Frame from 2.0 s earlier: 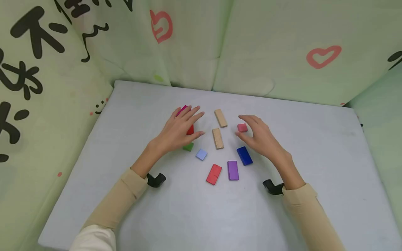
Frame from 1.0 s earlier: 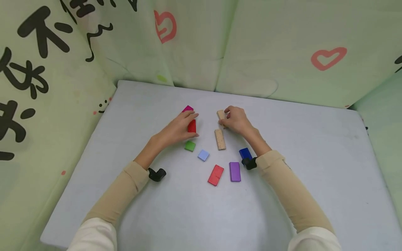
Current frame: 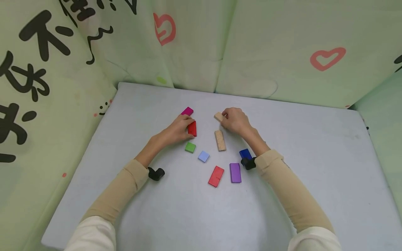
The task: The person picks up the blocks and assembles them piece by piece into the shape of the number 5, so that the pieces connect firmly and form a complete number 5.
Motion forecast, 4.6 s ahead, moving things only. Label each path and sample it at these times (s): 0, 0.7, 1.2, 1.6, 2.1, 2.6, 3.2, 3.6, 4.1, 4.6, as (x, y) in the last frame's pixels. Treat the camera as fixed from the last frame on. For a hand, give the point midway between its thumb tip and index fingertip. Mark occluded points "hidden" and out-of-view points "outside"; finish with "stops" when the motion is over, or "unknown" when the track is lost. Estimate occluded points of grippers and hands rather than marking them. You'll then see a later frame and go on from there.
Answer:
red rectangular block: (192, 128) (192, 128) (195, 127) (202, 124) (208, 122) (210, 122) stops
left hand: (200, 129) (199, 129) (203, 127) (210, 124) (215, 123) (217, 124) stops

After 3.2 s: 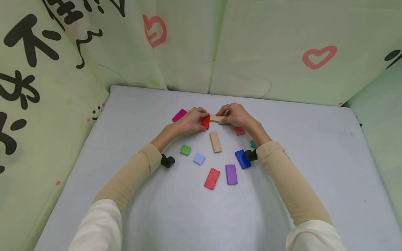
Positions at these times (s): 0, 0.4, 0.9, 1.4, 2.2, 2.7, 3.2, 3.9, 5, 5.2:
pink square block: (240, 131) (240, 131) (240, 131) (240, 131) (240, 131) (239, 129) (239, 130) (237, 124) (233, 120) (233, 120)
right hand: (223, 119) (223, 119) (223, 119) (226, 116) (243, 123) (243, 128) (242, 129) (241, 123) (237, 118) (237, 119)

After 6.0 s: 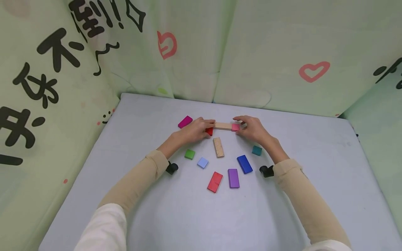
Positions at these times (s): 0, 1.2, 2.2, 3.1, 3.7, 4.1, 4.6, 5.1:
magenta rectangular block: (185, 122) (186, 122) (185, 125) (190, 132) (199, 141) (205, 145) stops
plain wooden block: (219, 147) (219, 147) (219, 147) (219, 146) (227, 142) stops
left hand: (218, 132) (196, 122) (193, 125) (198, 133) (208, 142) (213, 146) (215, 147) (214, 149)
right hand: (240, 125) (239, 132) (224, 145) (225, 145) (233, 141) stops

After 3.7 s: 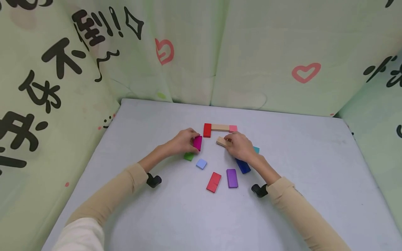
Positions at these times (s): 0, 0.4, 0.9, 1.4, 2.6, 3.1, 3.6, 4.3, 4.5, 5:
magenta rectangular block: (197, 143) (203, 147) (205, 148) (205, 148) (206, 144) stops
left hand: (206, 143) (211, 148) (213, 148) (212, 150) (213, 146) stops

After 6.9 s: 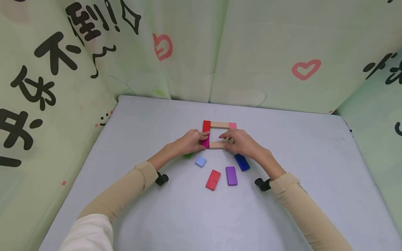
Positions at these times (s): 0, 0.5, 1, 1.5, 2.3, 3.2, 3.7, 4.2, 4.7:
teal square block: hidden hidden hidden (254, 146) (253, 147) (244, 144) (236, 145) stops
right hand: (227, 142) (236, 140) (245, 141) (252, 145) (256, 147) (248, 144) (239, 145) stops

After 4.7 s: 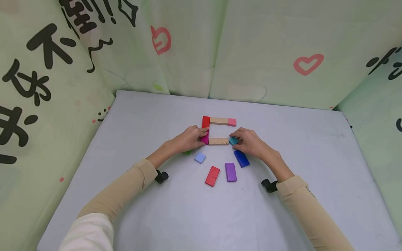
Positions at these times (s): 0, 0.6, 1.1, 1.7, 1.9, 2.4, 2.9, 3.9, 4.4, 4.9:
right hand: (236, 141) (246, 142) (247, 150) (245, 157) (245, 158) (244, 158) (243, 155) stops

